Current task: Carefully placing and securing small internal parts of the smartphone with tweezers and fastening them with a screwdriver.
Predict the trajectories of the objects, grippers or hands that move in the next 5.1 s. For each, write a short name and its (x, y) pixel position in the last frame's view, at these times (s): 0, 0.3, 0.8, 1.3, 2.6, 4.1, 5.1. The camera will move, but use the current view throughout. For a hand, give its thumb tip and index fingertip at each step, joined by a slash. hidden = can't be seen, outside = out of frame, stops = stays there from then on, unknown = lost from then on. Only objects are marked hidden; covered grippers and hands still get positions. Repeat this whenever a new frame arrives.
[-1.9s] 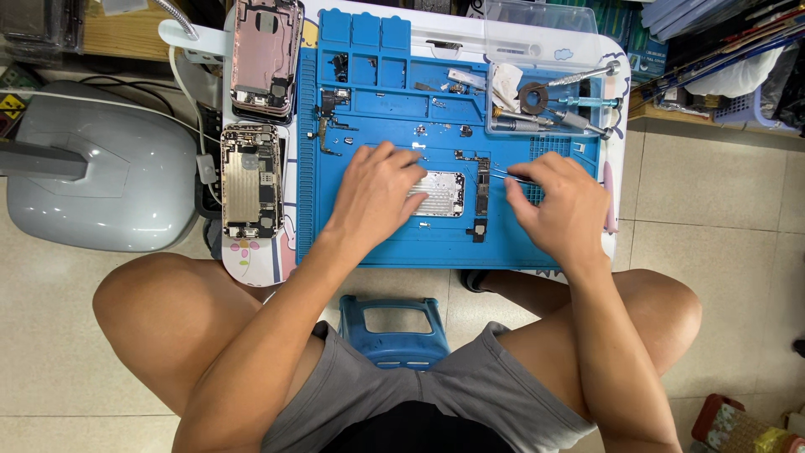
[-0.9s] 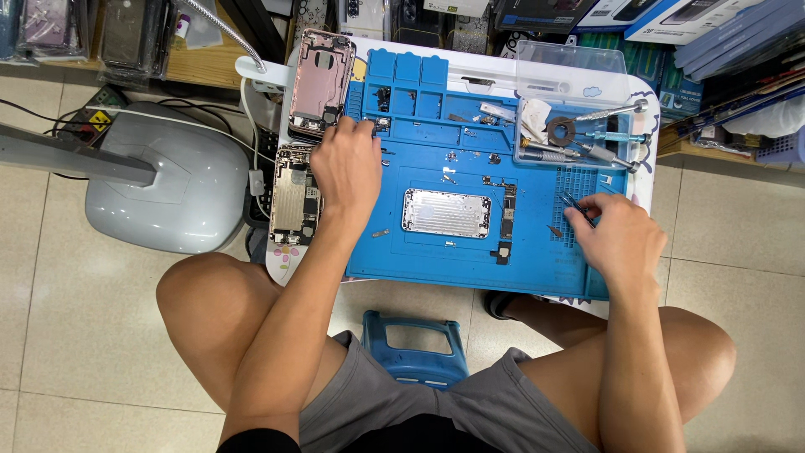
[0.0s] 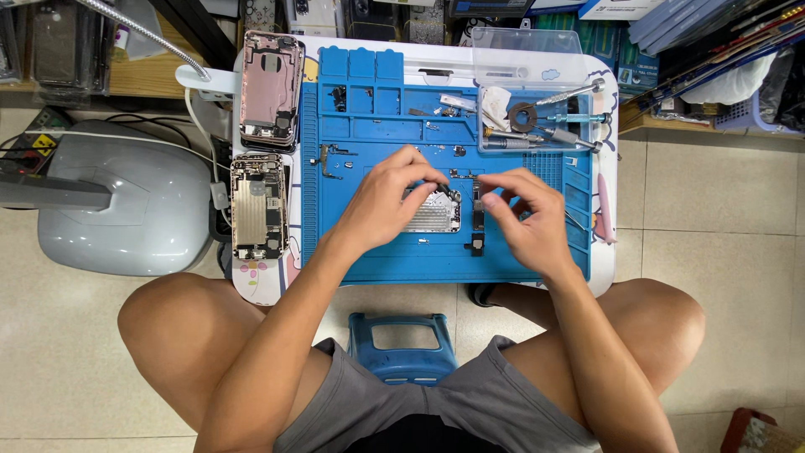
left hand: (431, 183)/(444, 182) (444, 191)/(458, 191) (446, 200)/(453, 194) stops
right hand: (486, 191)/(477, 177) (462, 208)/(460, 197) (465, 203)/(457, 190) (462, 203)/(454, 197) (460, 200)/(456, 200) (471, 201)/(470, 201) (467, 202)/(467, 204)

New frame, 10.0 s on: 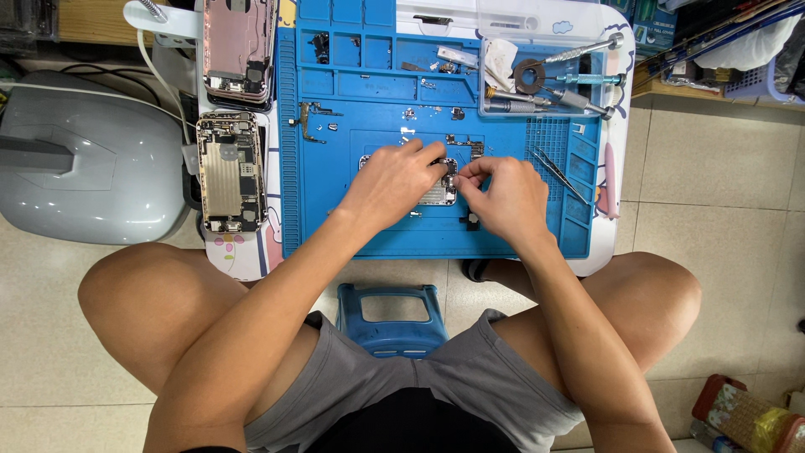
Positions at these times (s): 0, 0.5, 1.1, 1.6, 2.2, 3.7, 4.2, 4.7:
metal tweezers: (561, 176) (561, 176) (561, 176) (561, 176) (561, 176) (561, 176) (558, 168) (484, 186)
left hand: (425, 167)/(434, 175) (433, 167)/(447, 171) (427, 175)/(442, 178) (432, 173)/(445, 174) (433, 179)/(449, 155) (439, 186)/(441, 179) (437, 192)/(442, 179) (435, 193)/(439, 180)
right hand: (463, 178)/(462, 177) (464, 178)/(461, 176) (463, 179)/(462, 178) (454, 176)/(464, 182) (455, 182)/(465, 187) (538, 165)/(548, 149) (552, 168)/(554, 156) (474, 186)/(471, 184)

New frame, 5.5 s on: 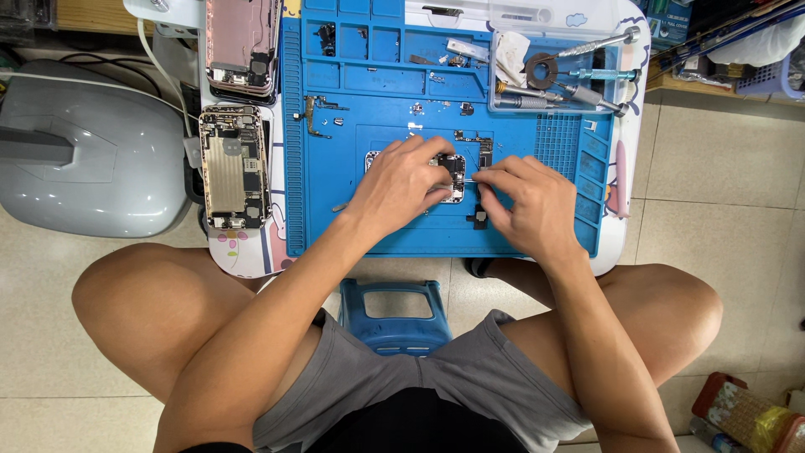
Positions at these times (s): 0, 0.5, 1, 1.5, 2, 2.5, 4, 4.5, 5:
left hand: (445, 192)/(443, 188) (444, 192)/(447, 186) (444, 192)/(448, 187) (446, 191)/(447, 188) (444, 190)/(446, 188) (441, 191)/(449, 182) (448, 188)/(457, 172) stops

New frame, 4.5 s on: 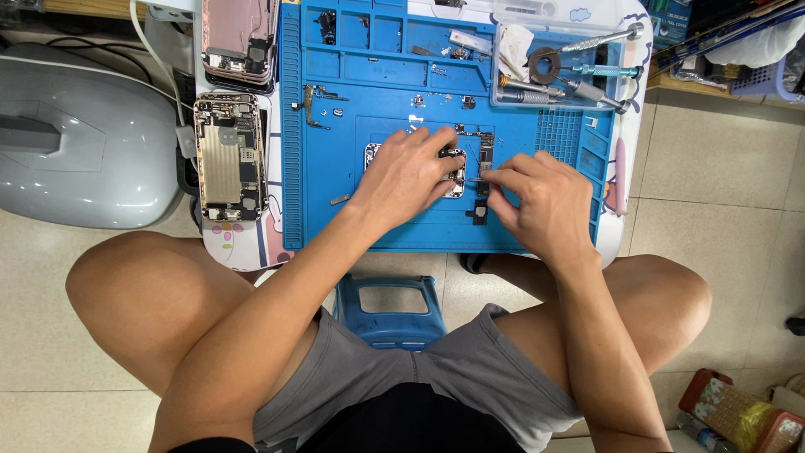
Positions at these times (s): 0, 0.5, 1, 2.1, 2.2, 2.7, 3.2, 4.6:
left hand: (448, 182)/(458, 167) (450, 182)/(455, 167) (449, 183)/(454, 166) (450, 182)/(451, 181) stops

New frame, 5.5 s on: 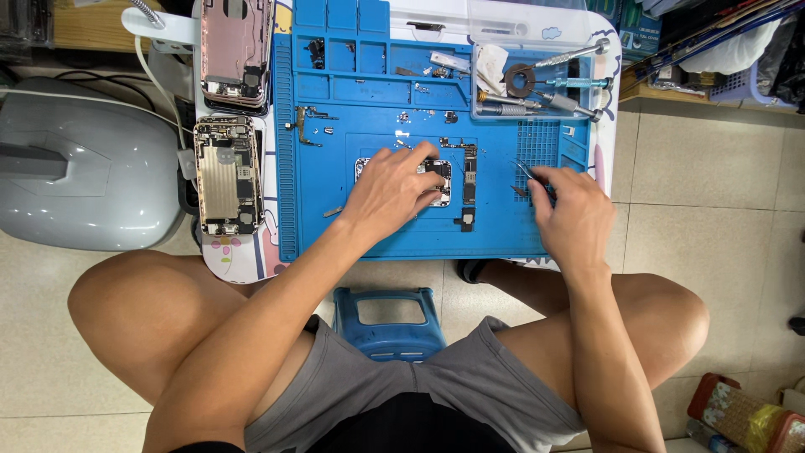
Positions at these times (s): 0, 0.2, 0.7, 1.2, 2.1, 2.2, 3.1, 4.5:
blue precision screwdriver: (580, 83) (580, 83) (580, 83) (580, 83) (580, 83) (580, 83) (586, 80) (524, 187)
left hand: (435, 192)/(435, 189) (433, 191)/(435, 187) (428, 175)/(432, 186) (428, 175)/(433, 185) (401, 174)/(403, 178) (400, 174)/(401, 179) (401, 229)/(388, 233) (402, 220)/(399, 231)
right hand: (534, 182)/(534, 173) (534, 183)/(535, 176) (556, 166)/(562, 161) (595, 169)/(611, 162) (599, 131)/(600, 121) (594, 126)/(600, 103) (616, 89)/(612, 77) (506, 190)/(511, 189)

